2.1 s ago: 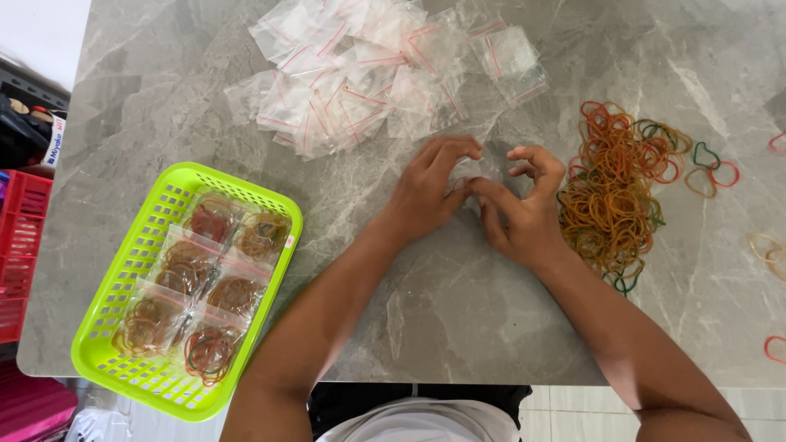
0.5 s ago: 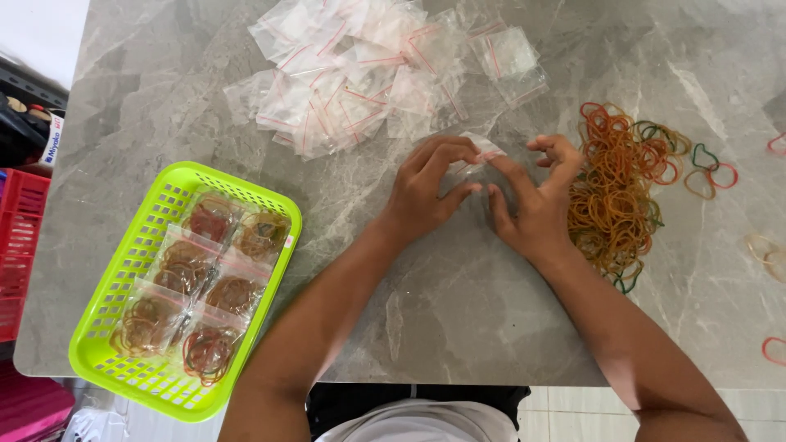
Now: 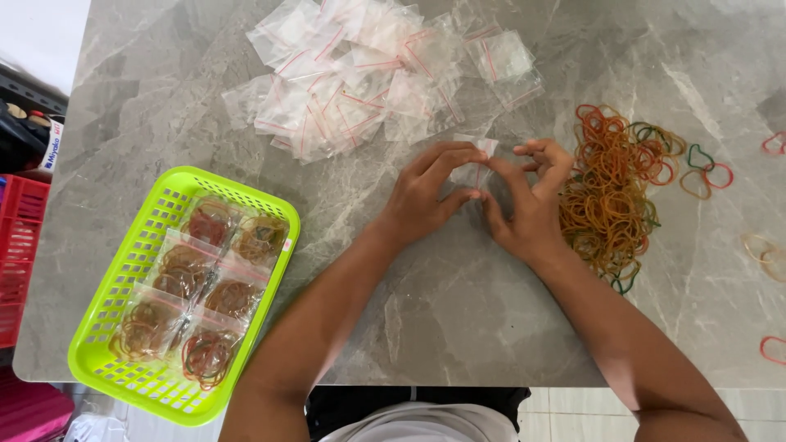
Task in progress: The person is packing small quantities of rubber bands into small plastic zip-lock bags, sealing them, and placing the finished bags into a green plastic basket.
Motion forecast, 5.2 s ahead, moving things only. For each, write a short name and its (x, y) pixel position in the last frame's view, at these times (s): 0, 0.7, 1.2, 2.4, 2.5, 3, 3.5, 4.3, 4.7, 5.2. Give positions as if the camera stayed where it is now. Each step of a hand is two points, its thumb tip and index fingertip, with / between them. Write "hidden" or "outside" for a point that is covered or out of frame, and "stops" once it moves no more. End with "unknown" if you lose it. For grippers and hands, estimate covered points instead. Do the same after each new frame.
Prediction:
small clear zip-lock bag: (473, 163) (467, 167) (467, 168) (472, 172) (473, 173) (466, 171) (479, 182) (482, 189) (482, 195) (481, 198)
orange-red rubber band: hidden hidden hidden hidden hidden hidden hidden (522, 185) (498, 193) (484, 199)
left hand: (483, 186)/(483, 152) (491, 191)/(477, 129) (487, 180)/(475, 129) (486, 178)/(479, 147) (485, 178)/(481, 149) (485, 185)/(475, 141) (498, 203)/(490, 149) (498, 211)/(492, 155) (500, 221)/(495, 158) (499, 223)/(495, 163)
right hand: (484, 185)/(487, 157) (486, 190)/(478, 185) (485, 185)/(477, 178) (499, 188)/(479, 170) (496, 190)/(478, 169) (584, 154)/(581, 139) (574, 176)/(581, 169) (545, 176)/(543, 181) (533, 187)/(530, 190) (503, 192)/(503, 192)

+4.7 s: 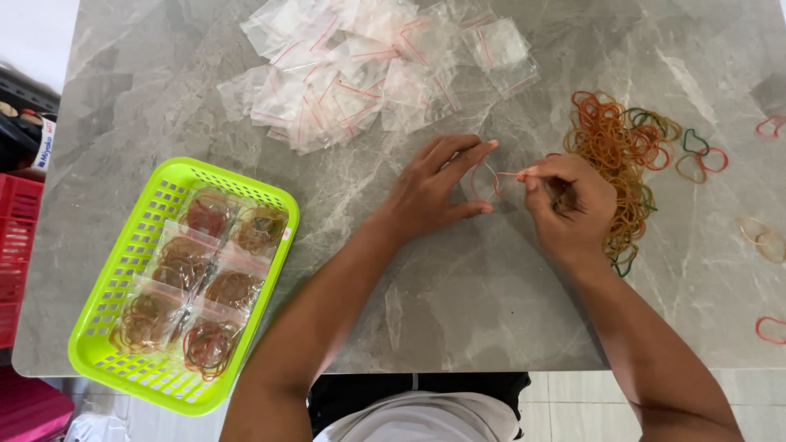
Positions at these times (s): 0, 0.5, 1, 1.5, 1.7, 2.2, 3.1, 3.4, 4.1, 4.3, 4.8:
red rubber band: hidden hidden hidden hidden hidden (520, 166) (486, 171) (479, 177) stops
right hand: (531, 170)/(528, 173) (502, 175)/(502, 175) (554, 163)/(570, 134) (553, 160)/(555, 157) (555, 152)/(559, 151) (546, 169)/(551, 167) (502, 175)/(504, 171) (508, 177)/(499, 171) (530, 195)/(542, 162) (523, 213)/(530, 176) (523, 169)/(523, 167)

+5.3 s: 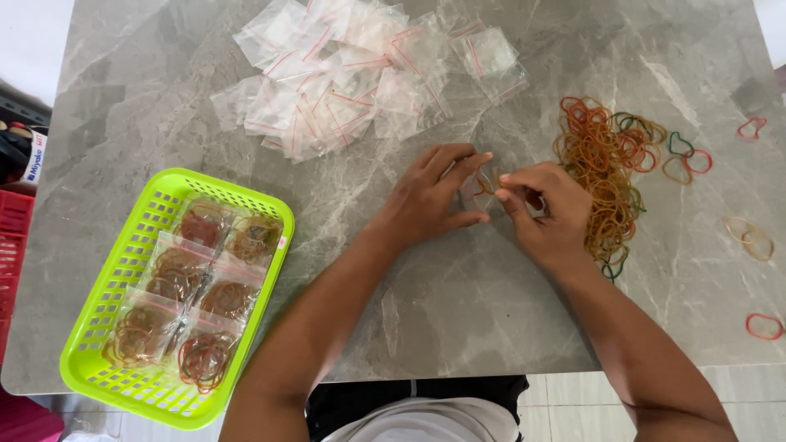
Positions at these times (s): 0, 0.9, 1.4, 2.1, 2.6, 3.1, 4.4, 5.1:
small clear zip-lock bag: (476, 187) (468, 172) (467, 172) (467, 176) (472, 182) (469, 180) (465, 177) (479, 187)
red rubber band: (479, 187) (471, 172) (471, 172) (471, 176) (476, 181) (473, 179) (468, 174) hidden
green rubber band: hidden hidden hidden (520, 165) (488, 185) (483, 185) (478, 176) (483, 183)
tan rubber band: hidden hidden hidden (544, 186) (502, 207) (501, 210) hidden (495, 186)
left hand: (494, 214)/(487, 154) (485, 197)/(473, 141) (485, 196)/(472, 140) (489, 199)/(479, 140) (488, 207)/(483, 149) (486, 203)/(480, 145) (482, 194)/(474, 138) (495, 212)/(490, 155)
right hand: (496, 184)/(501, 175) (575, 169)/(569, 172) (575, 164)/(574, 168) (533, 160)/(541, 161) (501, 180)/(506, 181) (501, 178)/(504, 172) (498, 209)/(506, 209) (508, 182)/(510, 183)

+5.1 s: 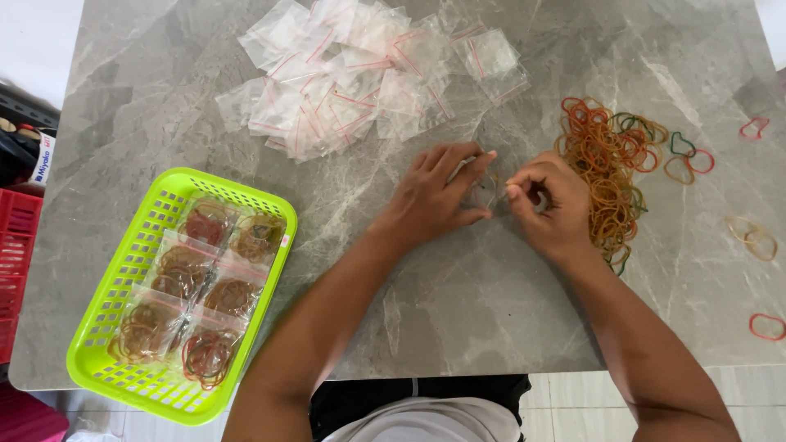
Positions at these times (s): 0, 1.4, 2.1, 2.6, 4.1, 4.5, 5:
small clear zip-lock bag: (480, 187) (476, 186) (470, 182) (467, 182) (462, 173) (468, 178) (469, 181)
green rubber band: (484, 183) (478, 183) (474, 180) (471, 182) (464, 171) hidden hidden
tan rubber band: (496, 185) (486, 194) (477, 190) hidden hidden hidden hidden
tan rubber band: hidden hidden hidden hidden hidden (516, 177) (485, 188)
left hand: (496, 212)/(490, 155) (491, 207)/(484, 153) (484, 202)/(481, 148) (487, 198)/(479, 150) (479, 187)/(471, 139) (483, 199)/(479, 150) (479, 197)/(479, 151)
right hand: (509, 181)/(511, 182) (495, 182)/(504, 191) (481, 189)/(484, 179) (476, 196)/(479, 172) (547, 169)/(553, 164) (525, 170)/(530, 170) (499, 178)/(499, 180)

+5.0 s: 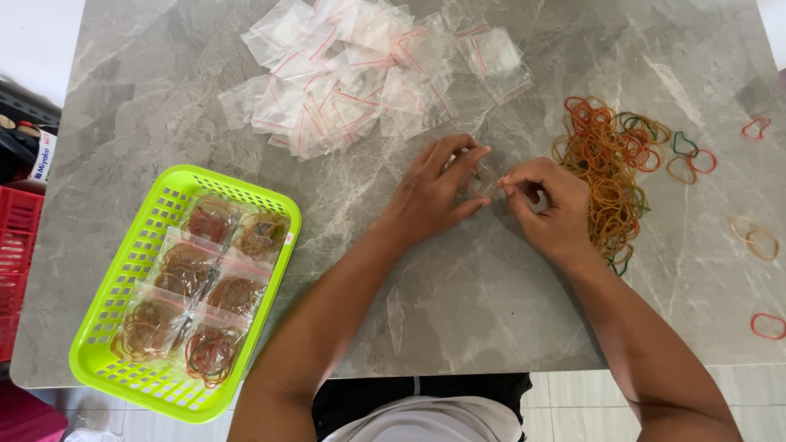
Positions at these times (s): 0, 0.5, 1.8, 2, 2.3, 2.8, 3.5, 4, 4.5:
green and tan rubber band pair: hidden hidden hidden hidden (532, 154) (492, 177) (485, 182) (480, 181) (486, 190)
right hand: (505, 176)/(504, 178) (497, 186)/(485, 185) (560, 172)/(563, 172) (560, 157)/(560, 157) (557, 152)/(553, 152) (513, 177)/(513, 174) (502, 180)/(499, 185) (504, 178)/(499, 175) (510, 178)/(507, 176)

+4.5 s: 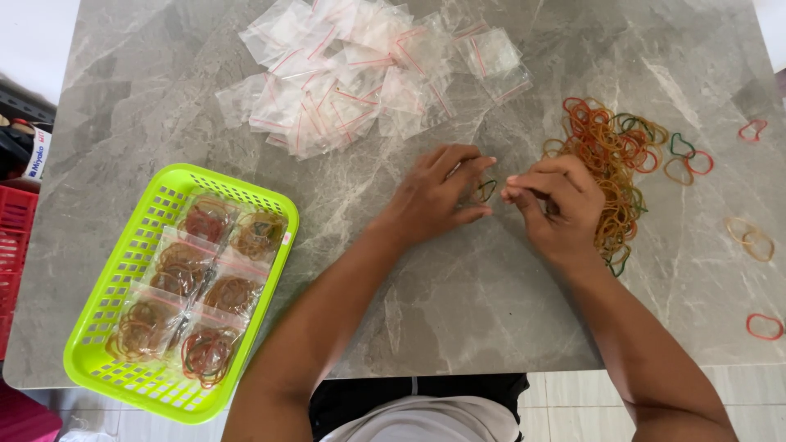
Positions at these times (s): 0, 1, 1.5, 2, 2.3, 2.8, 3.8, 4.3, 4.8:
small clear zip-lock bag: (479, 189) (477, 190) (445, 148) (456, 160) (466, 172) (471, 179) (476, 189) (465, 169) (465, 170)
green and tan rubber band pair: (485, 190) (481, 191) (448, 148) (456, 160) (466, 171) hidden hidden hidden hidden
tan rubber band: hidden hidden hidden hidden (540, 165) (489, 186) (477, 187) hidden hidden
left hand: (492, 206)/(489, 162) (491, 204)/(490, 160) (469, 164)/(455, 123) (479, 173)/(466, 133) (487, 188)/(479, 144) (491, 193)/(486, 147) (490, 203)/(492, 162) (485, 184)/(478, 140) (481, 184)/(478, 142)
right hand: (510, 178)/(507, 176) (497, 184)/(485, 181) (542, 171)/(551, 145) (545, 165)/(550, 162) (543, 153)/(546, 154) (504, 185)/(504, 183) (495, 203)/(475, 203) (550, 177)/(552, 148) (537, 173)/(542, 172)

